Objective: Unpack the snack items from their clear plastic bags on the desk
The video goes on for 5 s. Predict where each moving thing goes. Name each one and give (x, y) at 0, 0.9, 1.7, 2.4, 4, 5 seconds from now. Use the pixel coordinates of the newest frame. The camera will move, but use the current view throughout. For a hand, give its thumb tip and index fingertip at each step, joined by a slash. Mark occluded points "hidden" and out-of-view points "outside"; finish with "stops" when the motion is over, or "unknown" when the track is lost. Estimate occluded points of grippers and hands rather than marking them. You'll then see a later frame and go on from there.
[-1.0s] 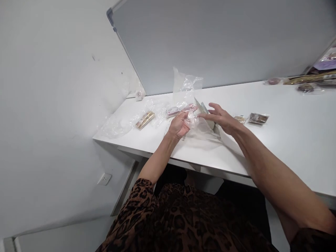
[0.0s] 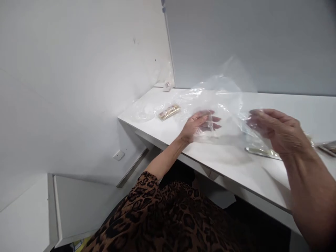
large clear plastic bag: (220, 105) (134, 110) (138, 113) stops
red and white snack packet: (204, 109) (204, 109) (218, 110) (252, 128) (242, 127) hidden
crinkled clear plastic bag: (202, 107) (202, 107) (217, 110) (239, 123) (232, 142) (234, 124)
left hand: (210, 112)/(212, 111) (143, 106)/(137, 103) (222, 106)/(222, 105) (243, 117)/(236, 111) (238, 112)/(253, 117) (220, 101)/(235, 98)
right hand: (251, 116)/(254, 114) (238, 122)/(242, 123) (242, 116)/(244, 119) (249, 113)/(256, 122) (244, 114)/(247, 106) unknown

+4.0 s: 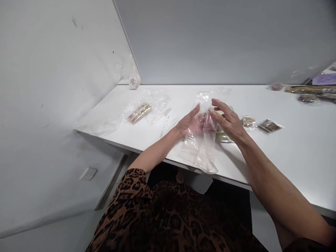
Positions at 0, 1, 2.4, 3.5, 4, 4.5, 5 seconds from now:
red and white snack packet: (208, 122) hidden (247, 109) hidden hidden hidden hidden
crinkled clear plastic bag: (202, 137) (201, 119) (172, 117) stops
dark brown snack packet: (270, 126) (270, 126) (270, 126) (270, 126) (270, 126) (268, 125) (248, 116)
left hand: (203, 108)/(215, 111) (186, 98)/(198, 94) (207, 104)/(203, 87) (229, 118)/(228, 113) (225, 119)/(230, 113) (223, 118)/(230, 111) (221, 118)/(228, 111)

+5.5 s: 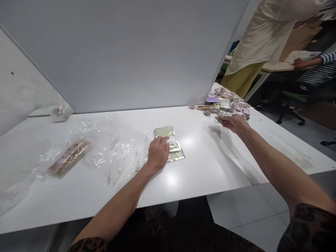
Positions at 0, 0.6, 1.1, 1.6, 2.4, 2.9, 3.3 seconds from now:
green and silver foil pouches: (170, 143) (170, 143) (173, 146) (174, 144) (201, 134) (211, 112) (217, 100)
left hand: (166, 144)/(169, 139) (167, 145)/(162, 137) (170, 147)/(167, 135) (176, 146)/(170, 140) (181, 151)/(174, 135) (180, 149)/(174, 139) (180, 149)/(178, 143)
right hand: (216, 117)/(221, 115) (192, 128)/(194, 130) (168, 144)/(178, 140) (177, 142)/(185, 135) (199, 144)/(204, 138) unknown

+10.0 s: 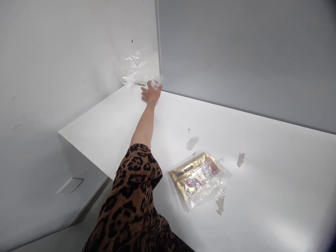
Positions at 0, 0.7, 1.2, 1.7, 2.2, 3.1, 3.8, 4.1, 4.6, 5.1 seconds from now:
gold foil snack packet: (196, 176) (196, 176) (196, 176) (196, 176) (202, 176) (308, 196) (275, 174) (297, 186) (264, 171) (264, 174)
medium clear plastic bag: (201, 183) (201, 183) (201, 183) (201, 183) (207, 182) (318, 192) (289, 165) (316, 175) (273, 152) (272, 145)
clear bag with pink snack packet: (155, 83) (162, 115) (178, 131) stops
clear bag with round reddish snack: hidden (145, 95) (150, 95) (163, 114) (165, 126) stops
left hand: (160, 87)/(150, 84) (168, 125)/(162, 128) (154, 99)/(146, 90) (160, 123)/(160, 111) (198, 167)/(188, 155) (301, 170)/(264, 156) (273, 146)/(284, 157) (273, 159)/(285, 160) (251, 144)/(263, 149) (260, 150)/(253, 138)

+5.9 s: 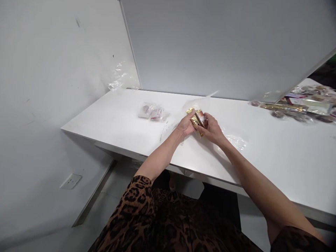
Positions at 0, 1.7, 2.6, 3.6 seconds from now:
gold foil snack packet: (198, 119) (218, 132) (216, 132) (234, 139)
medium clear plastic bag: (200, 112) (70, 138) (89, 130) (89, 130)
clear bag with pink snack packet: (157, 113) (157, 113) (158, 112) (183, 117)
left hand: (196, 109)/(201, 111) (76, 126)/(77, 124) (167, 120)/(165, 121) (185, 113)/(182, 110)

